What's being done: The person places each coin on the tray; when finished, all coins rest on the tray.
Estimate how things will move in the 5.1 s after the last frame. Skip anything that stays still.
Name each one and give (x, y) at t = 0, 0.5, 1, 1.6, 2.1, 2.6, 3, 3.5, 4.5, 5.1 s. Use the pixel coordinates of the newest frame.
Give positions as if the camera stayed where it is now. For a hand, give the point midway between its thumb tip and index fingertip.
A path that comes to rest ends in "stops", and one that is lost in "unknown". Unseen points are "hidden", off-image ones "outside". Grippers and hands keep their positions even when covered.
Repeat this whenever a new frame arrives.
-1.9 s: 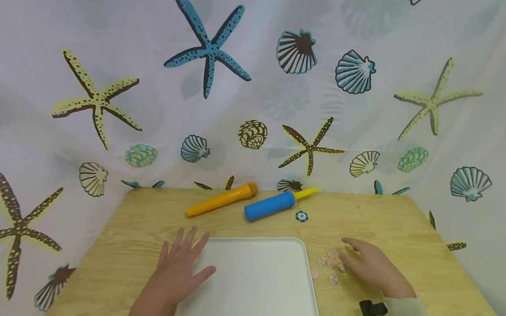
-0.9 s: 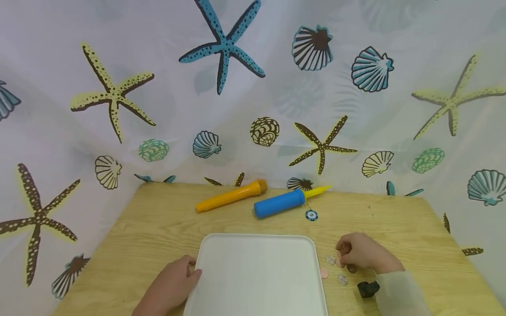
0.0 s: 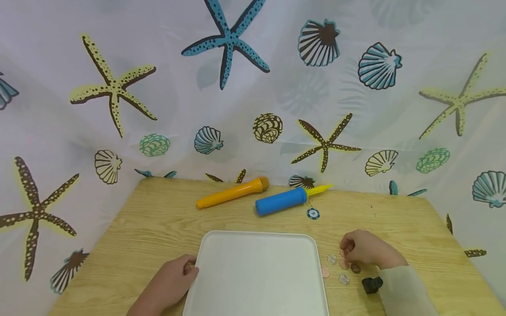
copper coin: (342, 253) (345, 253) (335, 240) (285, 252) (281, 257) stops
right hand: (321, 245) (323, 244) (311, 231) (268, 241) (265, 246) (266, 247) (271, 242) (314, 232) (312, 250) (316, 252)

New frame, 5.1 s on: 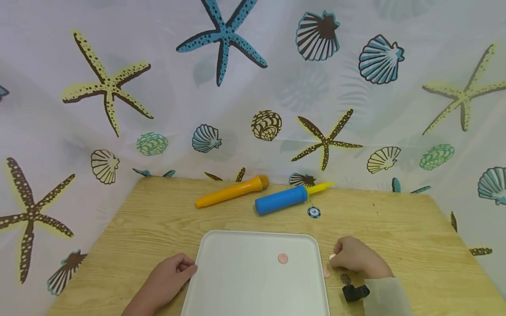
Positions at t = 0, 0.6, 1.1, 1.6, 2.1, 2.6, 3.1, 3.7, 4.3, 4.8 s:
silver coin: (333, 256) (329, 252) (297, 250) (292, 258) stops
right hand: (317, 252) (307, 242) (280, 240) (276, 247) (275, 248) (304, 241) (305, 256) (305, 259) (309, 255) (305, 253)

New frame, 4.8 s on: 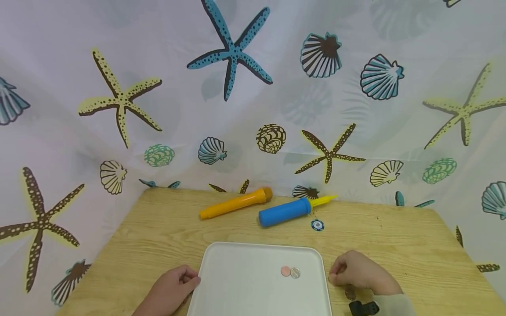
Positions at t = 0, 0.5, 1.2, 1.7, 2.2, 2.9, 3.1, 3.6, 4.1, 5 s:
copper coin: (331, 278) (322, 262) (309, 268) (307, 272) (306, 275) (303, 273) stops
right hand: (310, 265) (300, 250) (288, 257) (288, 260) (288, 264) (285, 267) (285, 267) (302, 252) (327, 254) (325, 266)

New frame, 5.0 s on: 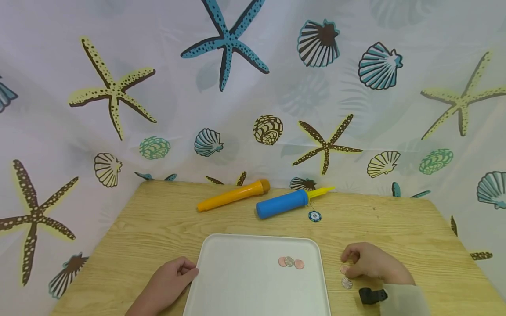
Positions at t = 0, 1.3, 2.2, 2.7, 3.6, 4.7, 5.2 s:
copper coin: (345, 269) (332, 260) (310, 263) stops
right hand: (322, 257) (310, 248) (289, 251) (288, 253) (296, 242) (333, 258) (334, 256)

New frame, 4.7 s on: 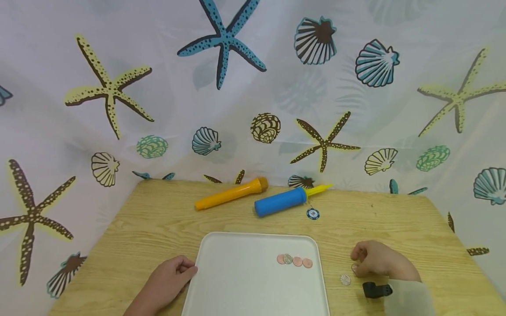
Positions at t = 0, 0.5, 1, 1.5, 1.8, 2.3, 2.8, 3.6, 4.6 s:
silver coin: (355, 267) (354, 264) (354, 263) (351, 261) (345, 256) (308, 258) (289, 271) (281, 268) (282, 269)
right hand: (331, 255) (332, 253) (333, 254) (329, 250) (322, 245) (288, 246) (270, 259) (264, 254) (304, 250)

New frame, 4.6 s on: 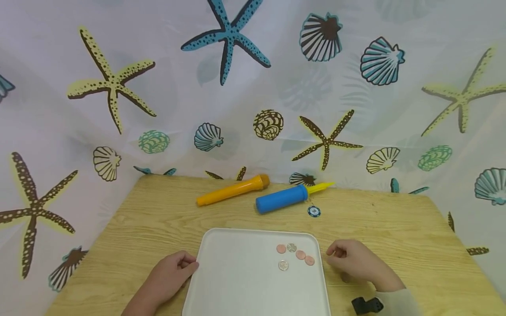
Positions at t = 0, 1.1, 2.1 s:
silver coin: (345, 276) (344, 278) (308, 261)
right hand: (305, 247) (324, 268) (290, 251)

